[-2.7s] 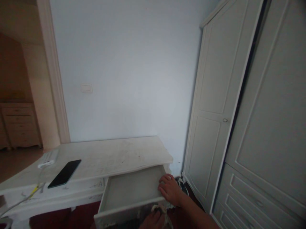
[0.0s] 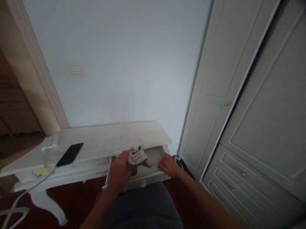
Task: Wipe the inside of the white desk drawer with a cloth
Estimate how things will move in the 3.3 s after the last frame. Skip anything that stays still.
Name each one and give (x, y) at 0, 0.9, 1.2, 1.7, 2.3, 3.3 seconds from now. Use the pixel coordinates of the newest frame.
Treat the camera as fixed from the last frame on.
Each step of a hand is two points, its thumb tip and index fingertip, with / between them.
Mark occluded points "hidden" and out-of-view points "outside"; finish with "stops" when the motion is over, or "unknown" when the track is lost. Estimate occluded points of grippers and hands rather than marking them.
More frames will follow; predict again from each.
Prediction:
brown and beige patterned cloth: (138, 159) (135, 179) (143, 173) (144, 175) (139, 173) (132, 180)
left hand: (133, 165)/(136, 154) (128, 192)/(132, 170) (147, 180)/(144, 167) (142, 184)/(140, 168) (137, 184)/(139, 174) (129, 184)/(129, 180)

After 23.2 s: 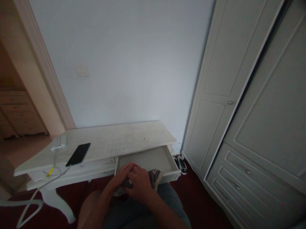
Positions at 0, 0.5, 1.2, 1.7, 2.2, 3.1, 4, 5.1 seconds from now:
brown and beige patterned cloth: (147, 180) (147, 180) (147, 179) (147, 179) (169, 170) (169, 171) (164, 173) (165, 173)
right hand: (122, 188)/(124, 174) (123, 188)/(125, 175) (123, 189)/(126, 175) (123, 187)/(126, 175) (154, 175)/(157, 172) (155, 173)/(159, 171) (148, 175)/(154, 173) (147, 177)/(152, 173)

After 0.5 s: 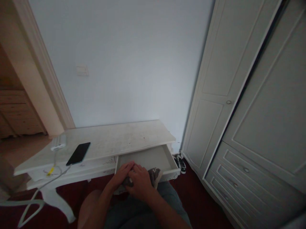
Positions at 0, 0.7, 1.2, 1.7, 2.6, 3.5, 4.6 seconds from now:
brown and beige patterned cloth: (147, 179) (147, 178) (147, 178) (169, 169) (169, 170) (164, 172) (165, 172)
right hand: (123, 187)/(125, 174) (124, 188)/(126, 175) (123, 186)/(126, 174) (155, 174)/(157, 171) (155, 172)/(159, 170) (148, 174)/(154, 172) (147, 176)/(152, 172)

